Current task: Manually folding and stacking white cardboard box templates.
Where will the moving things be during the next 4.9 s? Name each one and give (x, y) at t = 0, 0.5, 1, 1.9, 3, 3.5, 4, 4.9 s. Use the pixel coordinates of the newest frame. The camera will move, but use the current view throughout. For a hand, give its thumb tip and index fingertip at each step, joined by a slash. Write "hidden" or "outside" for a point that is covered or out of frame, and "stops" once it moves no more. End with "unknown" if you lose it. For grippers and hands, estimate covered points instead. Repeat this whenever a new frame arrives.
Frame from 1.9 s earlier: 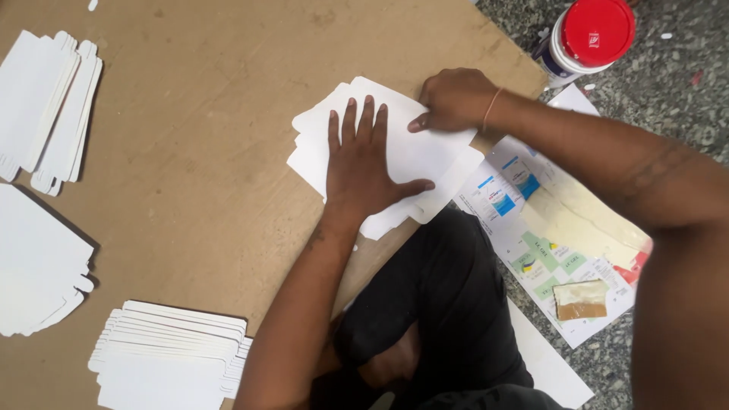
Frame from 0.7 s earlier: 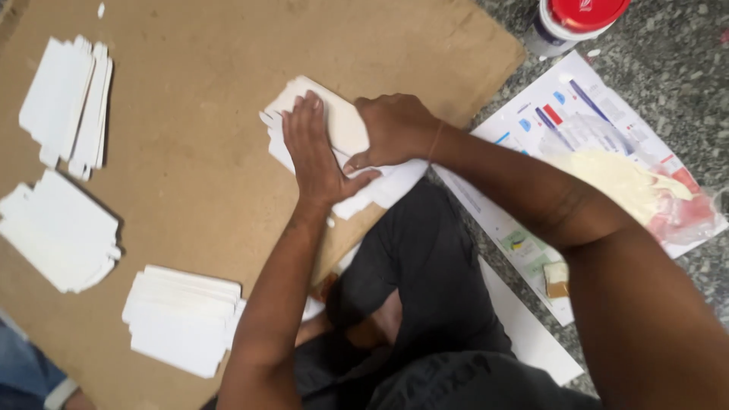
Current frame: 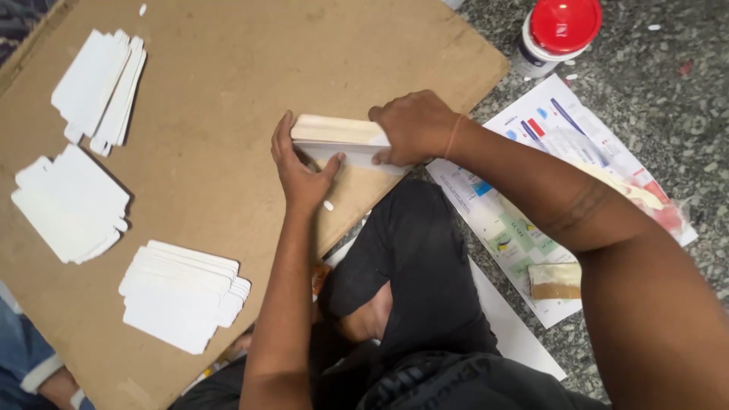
stack of white cardboard box templates: (345, 140) (351, 157) (354, 154) (353, 158) (353, 189) (316, 182) (323, 176) (326, 193)
left hand: (340, 156)/(286, 111) (324, 174)/(303, 144) (329, 170)/(280, 136) (327, 175)/(273, 159) (345, 211)/(335, 195) (333, 196)/(320, 182) (339, 192)/(326, 183) (337, 218)/(329, 212)
right hand: (382, 161)/(383, 123) (395, 166)/(388, 125) (402, 165)/(415, 109) (390, 185)/(400, 159) (376, 205)/(368, 184) (350, 189)/(347, 162) (359, 193)/(368, 145) (361, 205)/(375, 170)

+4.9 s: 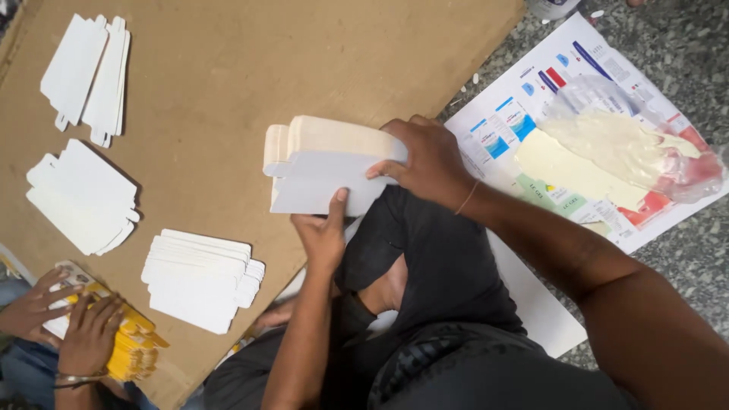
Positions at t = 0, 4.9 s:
stack of white cardboard box templates: (333, 165) (372, 151)
right hand: (370, 177)/(384, 139) (424, 186)/(415, 171)

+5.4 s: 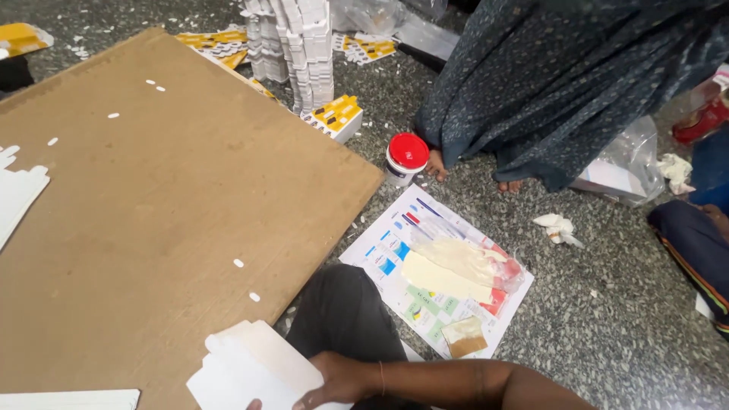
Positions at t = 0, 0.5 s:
right hand: (305, 409)/(298, 394) (304, 397)/(296, 379)

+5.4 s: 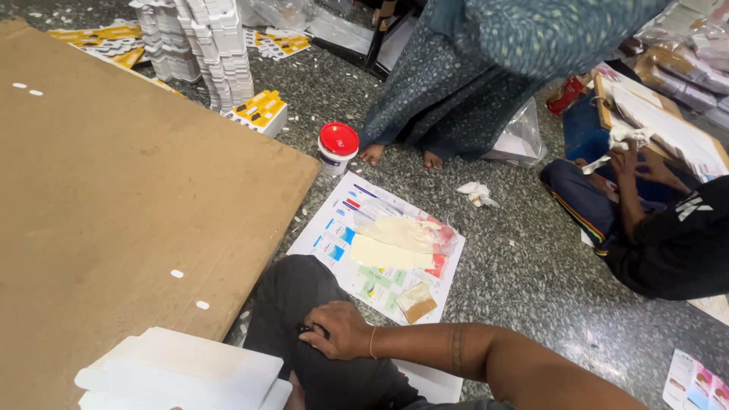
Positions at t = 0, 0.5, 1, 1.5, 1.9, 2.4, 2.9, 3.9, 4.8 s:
stack of white cardboard box templates: hidden hidden (181, 374) (202, 388) (208, 393) (201, 396) outside (190, 402) (168, 373)
small black earbud-like device: (304, 329) (301, 332) (300, 327) (339, 285) (370, 308) (249, 383) hidden hidden hidden
right hand: (302, 339)/(311, 328) (299, 339)/(307, 329) (300, 336)/(308, 325) (349, 280)/(329, 285) (351, 279)/(361, 268) (263, 386)/(265, 374) (280, 304)/(281, 292) outside (451, 226)/(465, 230)

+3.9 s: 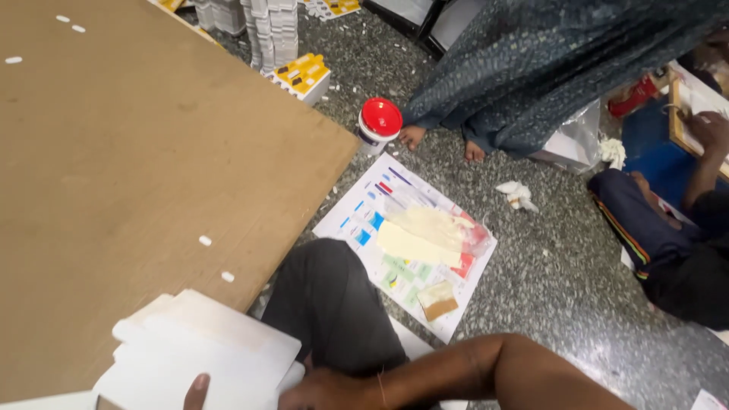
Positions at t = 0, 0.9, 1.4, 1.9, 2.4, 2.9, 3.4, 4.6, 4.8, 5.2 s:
stack of white cardboard box templates: (199, 353) (185, 326) (192, 313) (187, 325) (183, 340) (180, 358) (161, 352) (280, 187) (269, 191) (276, 192)
left hand: (209, 360)/(185, 334) (182, 339)/(173, 334) (192, 327)/(189, 328) (190, 338)/(185, 332) (185, 352)/(145, 347) (181, 366)/(161, 364) (169, 366)/(138, 369) (314, 214)/(277, 195) (313, 221)/(271, 198) (316, 224)/(267, 192)
right hand: outside/(292, 399) (517, 238)/(532, 244) unknown

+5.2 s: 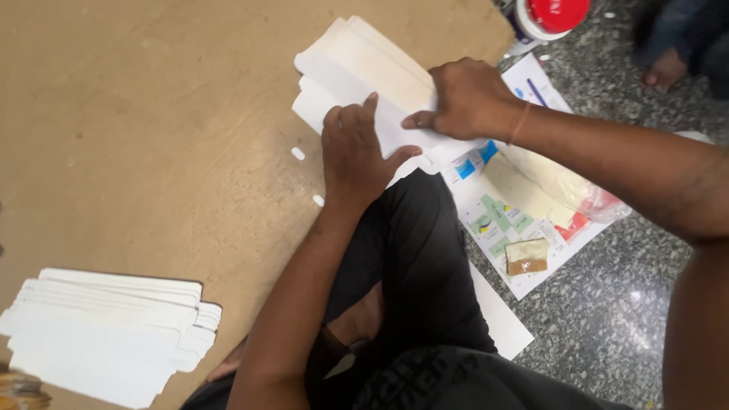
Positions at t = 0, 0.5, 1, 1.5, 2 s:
stack of white cardboard box templates: (378, 91) (387, 99) (381, 107) (363, 138) (394, 109)
left hand: (421, 152)/(370, 94) (420, 153)/(373, 95) (418, 159)/(355, 96) (322, 159)/(297, 114) (338, 140)/(311, 92)
right hand: (408, 126)/(438, 93) (412, 125)/(423, 94) (410, 146)/(417, 86) (423, 169)/(405, 111) (447, 109)/(495, 44)

